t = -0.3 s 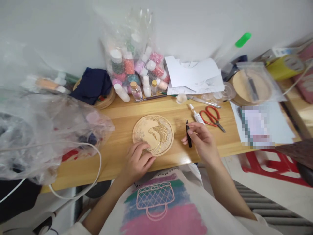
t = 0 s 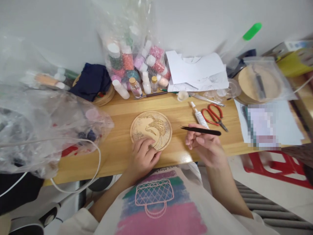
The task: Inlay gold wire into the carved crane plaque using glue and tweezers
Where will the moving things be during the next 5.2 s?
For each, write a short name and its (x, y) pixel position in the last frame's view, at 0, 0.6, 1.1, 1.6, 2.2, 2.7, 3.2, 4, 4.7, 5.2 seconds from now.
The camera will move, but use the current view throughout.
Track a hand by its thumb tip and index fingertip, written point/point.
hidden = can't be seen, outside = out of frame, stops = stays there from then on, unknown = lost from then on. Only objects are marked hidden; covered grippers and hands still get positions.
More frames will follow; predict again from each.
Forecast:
black tweezers: (202, 131) (180, 146) (176, 146) (176, 147) (177, 148) (177, 145) (176, 145) (179, 145) (179, 146) (190, 141)
left hand: (158, 149)/(155, 154) (138, 136)/(136, 130) (133, 133)/(130, 126) (133, 133)/(131, 126) (134, 133)/(131, 126) (134, 132)/(131, 126) (134, 132)/(131, 126) (133, 132)/(131, 126) (134, 132)/(132, 126) (134, 136)/(134, 122)
right hand: (194, 136)/(188, 128) (172, 146)/(169, 141) (169, 143)/(166, 141) (169, 144)/(166, 142) (170, 144)/(167, 142) (169, 143)/(168, 141) (170, 142)/(167, 140) (172, 141)/(170, 140) (172, 143)/(170, 142) (181, 137)/(180, 135)

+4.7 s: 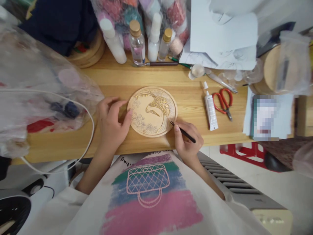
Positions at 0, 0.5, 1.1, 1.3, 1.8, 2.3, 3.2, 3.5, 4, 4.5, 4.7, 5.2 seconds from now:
round wooden crane plaque: (152, 112) (152, 112) (147, 120) (146, 121) (147, 121) (151, 125) stops
black tweezers: (183, 132) (199, 127) (202, 121) (201, 122) (196, 121) (189, 121) stops
B-7000 glue tube: (211, 110) (211, 110) (211, 110) (211, 110) (211, 110) (208, 99) (210, 156) (209, 128) (233, 97) (221, 96) (214, 96) (207, 99)
small white glue cap: (205, 85) (205, 85) (205, 85) (205, 85) (205, 85) (206, 85) (163, 126) (163, 131) (149, 77) (146, 74) stops
left hand: (131, 111)/(128, 103) (131, 115)/(132, 98) (135, 134)/(133, 119) (138, 137)/(136, 121) (143, 135)/(135, 117) (140, 132)/(142, 111) (157, 131)/(163, 121) (166, 132)/(166, 127) (151, 76)/(148, 79) (151, 93)/(153, 89) (156, 112)/(157, 104) (156, 121)/(157, 106)
right hand: (176, 127)/(174, 127) (188, 122)/(187, 120) (189, 118)/(189, 114) (188, 119)/(188, 114) (184, 120)/(186, 114) (195, 114)/(187, 109) (204, 137)/(190, 145) (210, 138)/(184, 126) (237, 90)/(222, 84) (214, 93)/(205, 88) (206, 94)/(196, 91) (197, 97)/(189, 92)

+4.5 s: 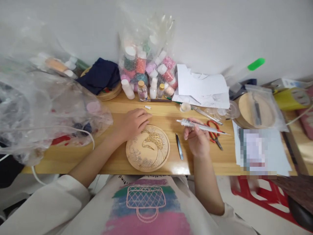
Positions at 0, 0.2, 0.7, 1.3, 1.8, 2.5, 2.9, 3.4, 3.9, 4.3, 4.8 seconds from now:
black tweezers: (179, 147) (179, 147) (179, 147) (179, 147) (179, 147) (164, 134) (159, 131) (160, 131) hidden hidden hidden
B-7000 glue tube: (203, 127) (197, 127) (192, 129) (182, 142) (146, 126) (142, 123) (142, 123) (143, 123) (143, 122) (143, 119) (142, 118)
left hand: (149, 121)/(152, 118) (151, 136)/(153, 130) (151, 144)/(153, 131) (151, 140)/(153, 131) (145, 131)/(142, 131) (144, 125)/(140, 126) (145, 125)/(141, 127) (144, 125)/(140, 127) (144, 125)/(141, 127) (142, 123)/(141, 124) (142, 122)/(140, 124)
right hand: (194, 125)/(188, 121) (188, 125)/(182, 122) (181, 127)/(177, 123) (174, 136)/(172, 126) (176, 137)/(177, 133) (165, 134)/(162, 133) (165, 134)/(160, 133) stops

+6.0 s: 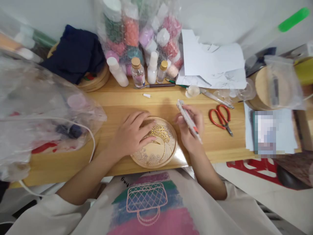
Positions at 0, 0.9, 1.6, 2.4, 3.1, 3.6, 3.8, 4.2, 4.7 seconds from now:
B-7000 glue tube: (189, 121) (201, 118) (192, 125) (189, 124) stops
left hand: (155, 137)/(155, 123) (156, 137)/(155, 123) (152, 129)/(155, 121) (151, 127)/(153, 122) stops
right hand: (179, 119)/(182, 108) (187, 117)/(181, 113) (174, 118)/(174, 122) (173, 119)/(174, 123) stops

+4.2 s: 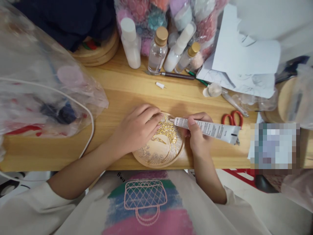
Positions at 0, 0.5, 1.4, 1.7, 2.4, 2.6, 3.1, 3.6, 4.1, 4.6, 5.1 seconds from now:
black tweezers: hidden hidden hidden hidden hidden hidden hidden hidden hidden (201, 126) (226, 139)
B-7000 glue tube: (206, 128) (206, 129) (219, 125) (225, 124) (264, 145) (278, 155) (274, 154) (275, 151) (284, 151) (173, 99) (176, 96)
small white glue cap: (160, 85) (160, 85) (160, 85) (160, 85) (255, 142) hidden (246, 148) (224, 133) (185, 119) (164, 103) (150, 92)
left hand: (160, 123)/(163, 117) (160, 123)/(164, 117) (157, 120)/(162, 115) (147, 97)/(153, 91) unknown
right hand: (189, 118)/(187, 122) (188, 118)/(186, 121) (212, 115)/(202, 118) (233, 117)/(213, 116) (292, 138)/(272, 139) outside/(297, 152) (310, 144)/(293, 153) outside/(282, 144) (308, 140)/(242, 129) (197, 125)/(198, 119) (232, 135)/(236, 130)

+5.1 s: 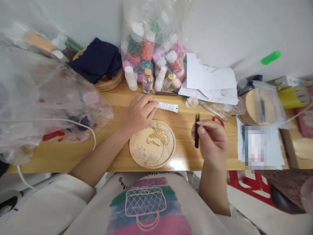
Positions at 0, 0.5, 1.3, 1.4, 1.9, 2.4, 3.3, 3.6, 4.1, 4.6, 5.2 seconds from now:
black tweezers: (197, 131) (176, 130) (172, 130) (173, 130) (174, 131) (173, 132) (185, 129) (187, 133) (174, 146) (161, 142) (161, 142)
small white glue cap: (144, 105) (137, 101) stops
left hand: (155, 107)/(158, 107) (154, 108)/(157, 110) (155, 110)/(157, 112) (155, 110)/(157, 112) (155, 111)/(157, 114) (155, 112)/(158, 114) (157, 119)/(159, 120) (157, 119)/(155, 123) (152, 123)/(140, 130) (154, 119)/(143, 126) (153, 118)/(143, 126)
right hand: (200, 128)/(201, 124) (168, 131)/(167, 124) (165, 131)/(164, 128) (165, 131)/(164, 128) (166, 132)/(165, 129) (166, 132)/(165, 130) (176, 127)/(177, 122) (177, 130)/(179, 126) (166, 142)/(163, 139) (155, 140)/(151, 137) (155, 140)/(152, 137)

